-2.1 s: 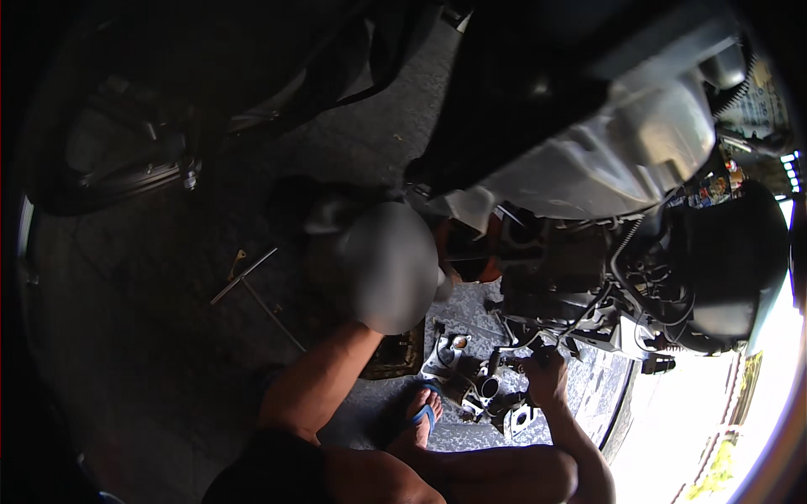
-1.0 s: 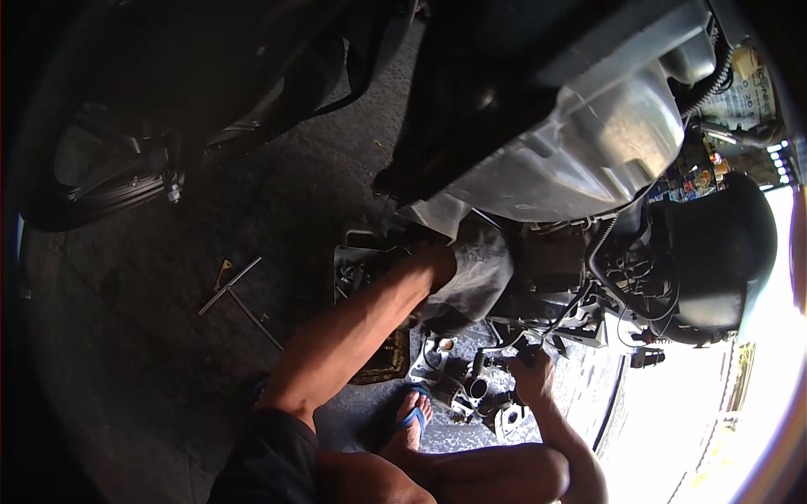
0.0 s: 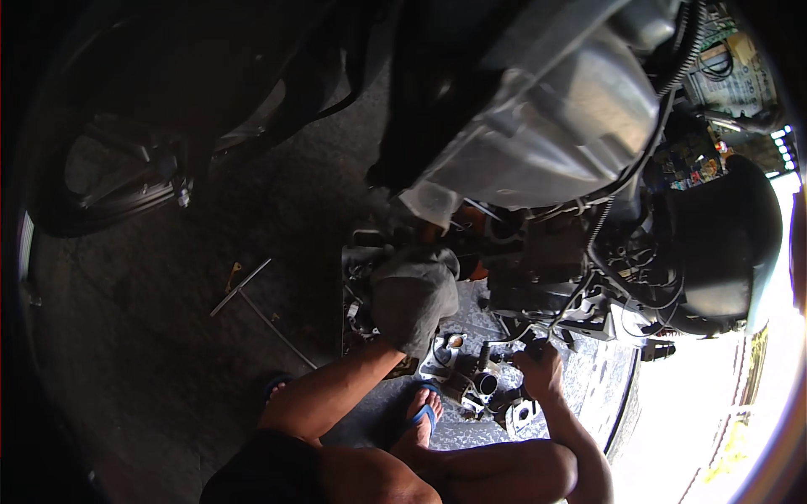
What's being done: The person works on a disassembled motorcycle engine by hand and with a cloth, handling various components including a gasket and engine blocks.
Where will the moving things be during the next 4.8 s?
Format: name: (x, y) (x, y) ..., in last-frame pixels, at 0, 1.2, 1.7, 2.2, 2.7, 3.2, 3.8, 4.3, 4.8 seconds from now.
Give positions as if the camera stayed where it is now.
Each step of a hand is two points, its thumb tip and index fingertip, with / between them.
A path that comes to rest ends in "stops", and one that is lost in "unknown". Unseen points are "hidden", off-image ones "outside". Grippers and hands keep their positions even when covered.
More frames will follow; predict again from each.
grey cloth rag: (414, 296) (449, 237) (468, 223) (481, 212) (480, 216) (457, 222) (469, 243) (449, 245) (466, 221)
left hand: (447, 275)/(442, 272) (478, 207)/(476, 218) (498, 207)/(485, 218) (511, 198)/(496, 203) (519, 216)/(515, 215) (478, 197)/(476, 205) (501, 234)/(496, 235) (475, 236)/(478, 236) (498, 208)/(501, 212)

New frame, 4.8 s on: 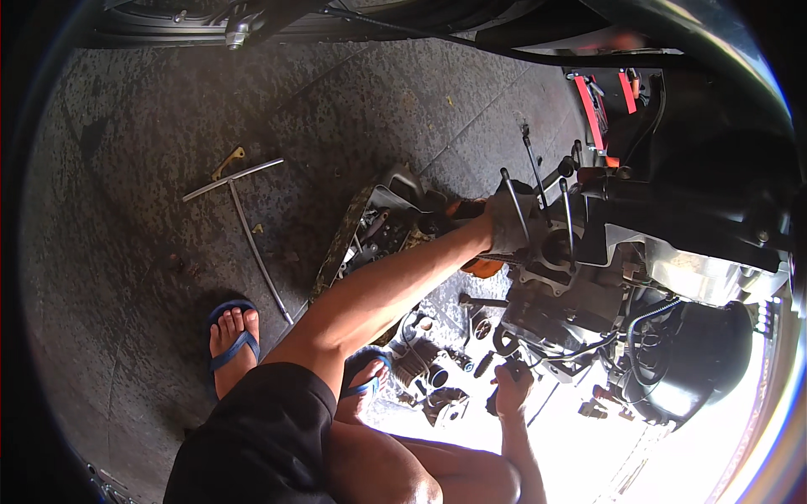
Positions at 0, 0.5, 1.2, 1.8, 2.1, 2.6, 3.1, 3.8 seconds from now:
grey cloth rag: (511, 220) (539, 224) (502, 251) (488, 260) (507, 289) (541, 265) (532, 270) (532, 271)
left hand: (548, 227)/(545, 230) (562, 237)/(552, 230) (529, 264)/(529, 255) (513, 255)/(513, 250) (534, 285)/(529, 279) (574, 266)/(570, 264) (526, 260)/(542, 243) (524, 259)/(536, 245)

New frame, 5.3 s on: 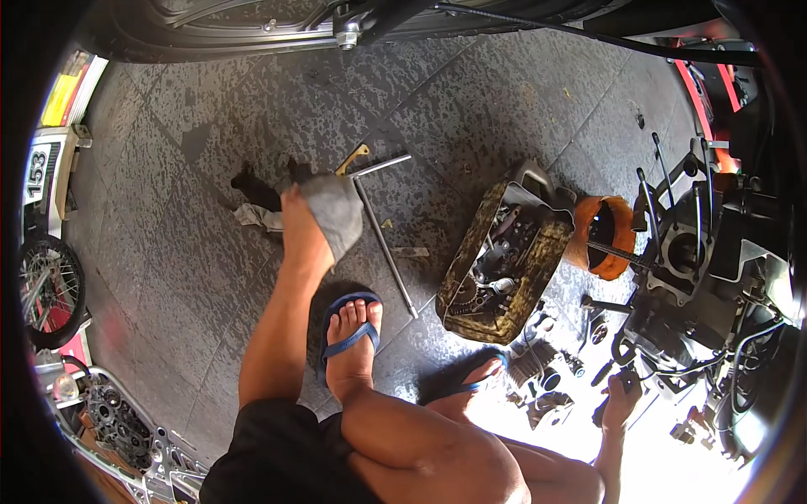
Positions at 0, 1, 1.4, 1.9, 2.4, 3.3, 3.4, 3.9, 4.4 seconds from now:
grey cloth rag: (325, 212) (320, 224) (290, 241) (237, 255) (313, 246) (350, 255) (330, 255) (331, 261) (331, 261)
small flat metal blade: (410, 252) (410, 252) (410, 252) (403, 242) (395, 230) (388, 219) (393, 223) (415, 253) (550, 316)
left hand: (342, 198)/(330, 196) (411, 251)/(406, 246) (300, 222)/(307, 231) (249, 253)/(232, 242) (332, 248)/(336, 241) (371, 252)/(375, 246) (355, 257)/(355, 246) (403, 257)/(412, 211) (541, 310)/(546, 307)
right hand: (616, 377)/(617, 376) (613, 376)/(616, 373) (511, 390)/(522, 381) (420, 254)/(421, 250) (394, 249)/(399, 246) (388, 229)/(397, 228) (406, 225)/(412, 224) (423, 274)/(427, 267) (550, 326)/(554, 316)

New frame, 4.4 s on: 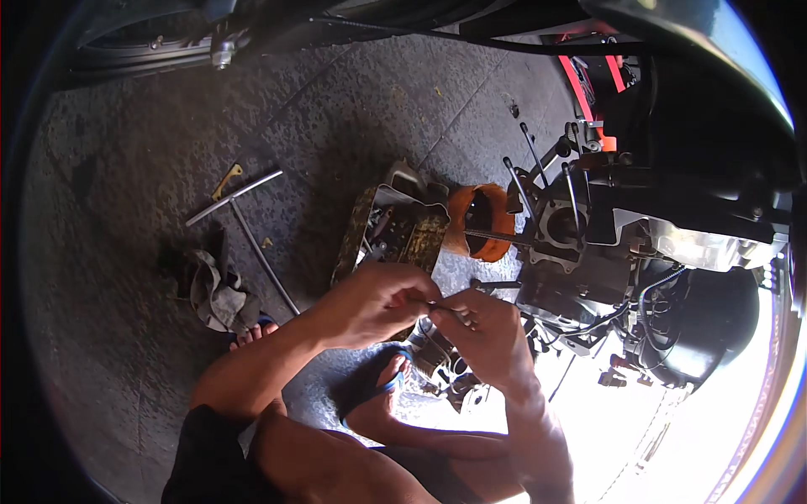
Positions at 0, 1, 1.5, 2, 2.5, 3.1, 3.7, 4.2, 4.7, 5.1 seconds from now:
small flat metal blade: (436, 306) hidden hidden hidden hidden hidden hidden hidden hidden (194, 265)
left hand: (426, 303)/(430, 298) (541, 202)/(544, 202) (543, 205)/(545, 198) (556, 210)/(557, 204) (553, 216)/(564, 205) (559, 214)/(563, 207) (575, 213)/(557, 212) (552, 208)/(552, 195) (256, 273)/(248, 257) (197, 285)/(191, 277)
right hand: (438, 315)/(441, 305) (515, 351)/(518, 344) (512, 350)/(514, 349) stops

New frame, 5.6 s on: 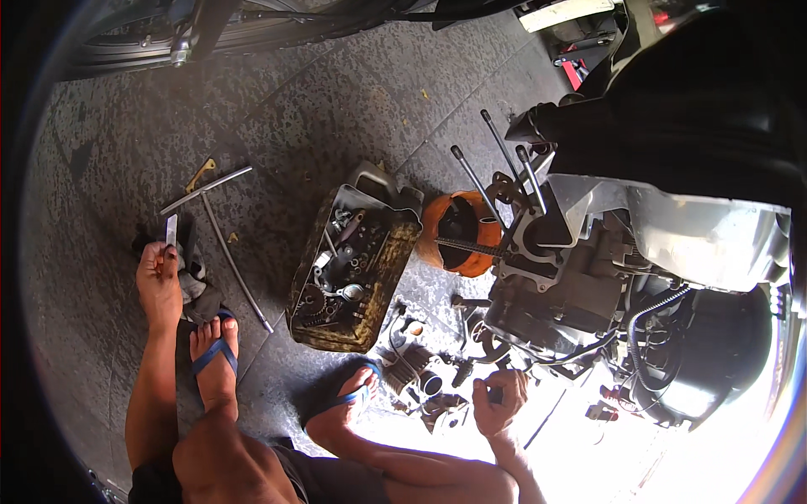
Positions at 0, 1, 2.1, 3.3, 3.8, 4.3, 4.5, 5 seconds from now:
small flat metal blade: (171, 232) (146, 281) hidden (375, 339) (399, 359) (385, 361) (382, 370) (390, 372)
round metal cover with two bolt ears: hidden hidden hidden (343, 349) (369, 367) (347, 362) (349, 364) (353, 370)
thin black ring gasket: hidden hidden hidden (343, 349) (369, 367) (347, 362) (349, 364) (353, 370)
left hand: (170, 248)/(171, 252) (145, 294)/(144, 301) (370, 438)/(357, 431) (330, 351)/(325, 346) (346, 369)/(348, 363) (360, 370)/(352, 350) stops
right hand: (479, 380)/(490, 382) (485, 386)/(484, 381) (386, 410)/(385, 396) (369, 356)/(366, 352) (387, 373)/(389, 369) (389, 377)/(380, 374) (396, 380)/(379, 381) (394, 385)/(386, 383)

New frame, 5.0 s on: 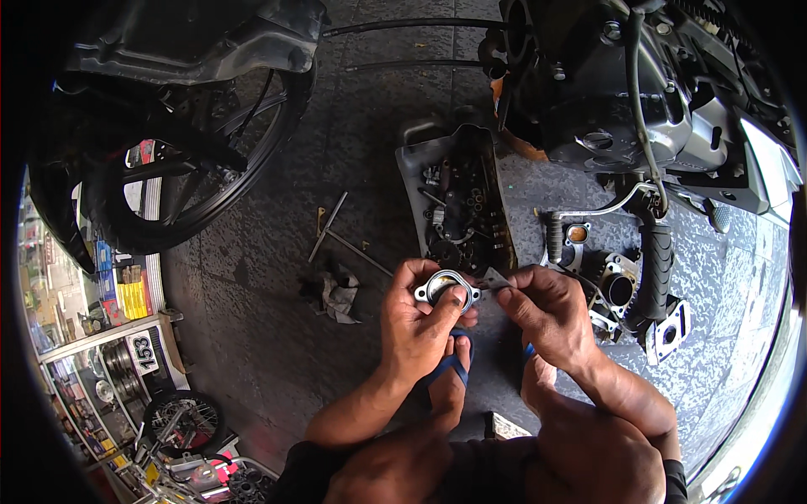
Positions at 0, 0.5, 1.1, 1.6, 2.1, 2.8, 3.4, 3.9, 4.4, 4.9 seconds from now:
small flat metal blade: (494, 280) (507, 301) (485, 296) (482, 297) (483, 301) (489, 301) hidden hidden hidden hidden
round metal cover with two bolt ears: (448, 291) (434, 290) (443, 297) (451, 300) (455, 305) (456, 304) (465, 297) (462, 285) (472, 267) (473, 273)
thin black ring gasket: (448, 291) (434, 290) (443, 297) (451, 300) (455, 305) (456, 304) (465, 297) (480, 292) (494, 287) (484, 289)
left hand: (459, 288)/(442, 271) (446, 285)/(427, 267) (457, 294)/(438, 280) (464, 299)/(446, 283) (468, 302)/(451, 287) (470, 305)/(461, 287) (439, 288)/(469, 266) (443, 278)/(463, 266) (441, 262)/(460, 257) (474, 268)/(485, 279)
right hand: (500, 293)/(499, 295) (529, 313)/(523, 290) (499, 311)/(498, 288) (495, 308)/(498, 290) (500, 307)/(501, 297) (498, 308)/(495, 306) (489, 304)/(498, 287) (479, 312)/(486, 298) (501, 300)/(508, 297) (489, 308)/(493, 301)

